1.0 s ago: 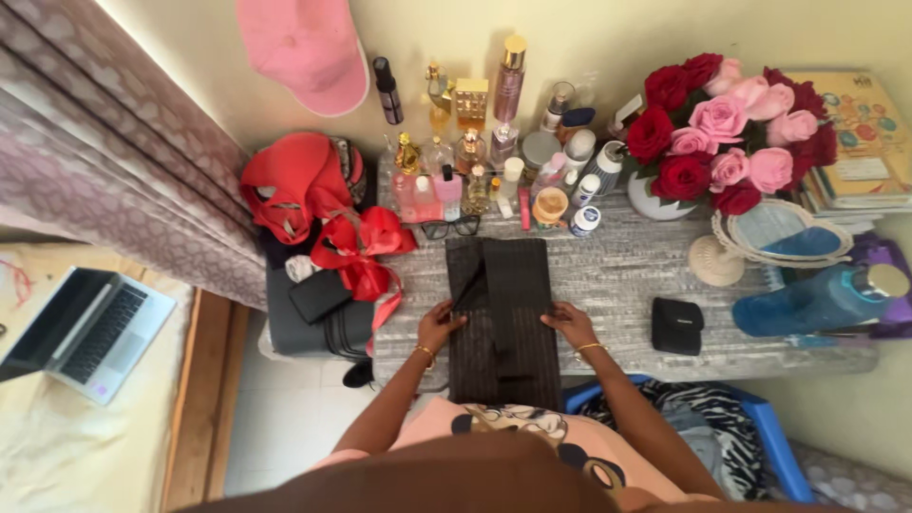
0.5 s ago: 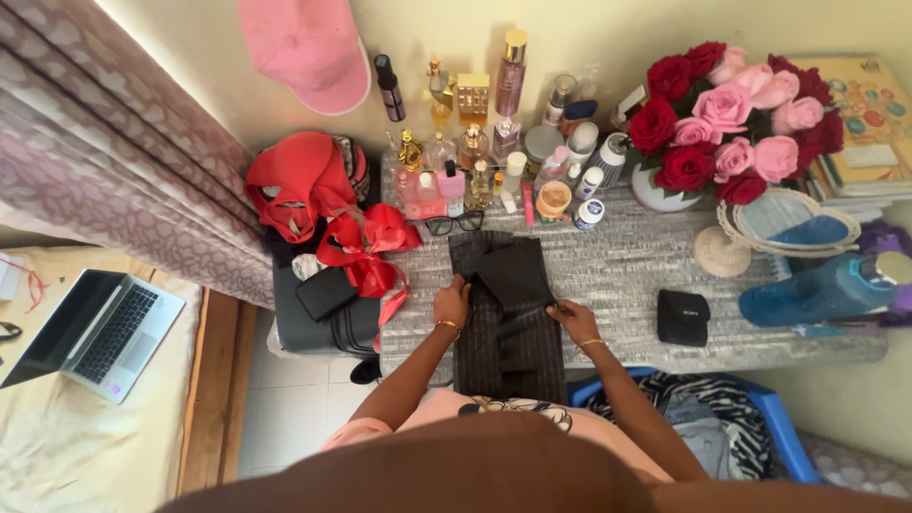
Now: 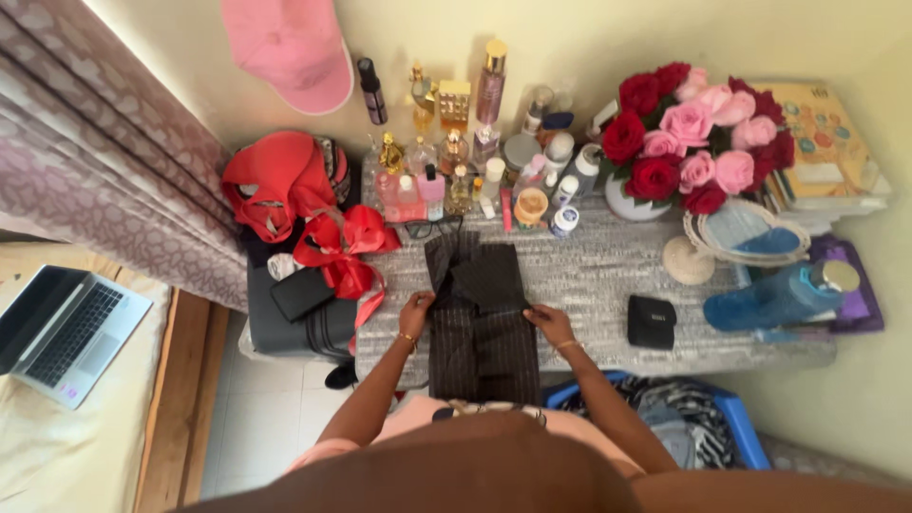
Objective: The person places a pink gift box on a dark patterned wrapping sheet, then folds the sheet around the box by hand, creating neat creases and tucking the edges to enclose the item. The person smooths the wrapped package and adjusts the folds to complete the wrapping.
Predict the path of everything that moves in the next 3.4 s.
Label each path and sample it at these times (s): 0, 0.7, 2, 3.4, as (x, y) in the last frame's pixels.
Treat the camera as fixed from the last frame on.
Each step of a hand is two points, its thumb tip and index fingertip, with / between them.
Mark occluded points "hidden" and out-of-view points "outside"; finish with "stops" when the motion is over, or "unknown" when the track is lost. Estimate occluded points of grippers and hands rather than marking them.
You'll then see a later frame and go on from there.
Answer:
left hand: (437, 288)/(435, 287) (448, 311)/(440, 296) (472, 319)/(431, 291) (494, 346)/(483, 303)

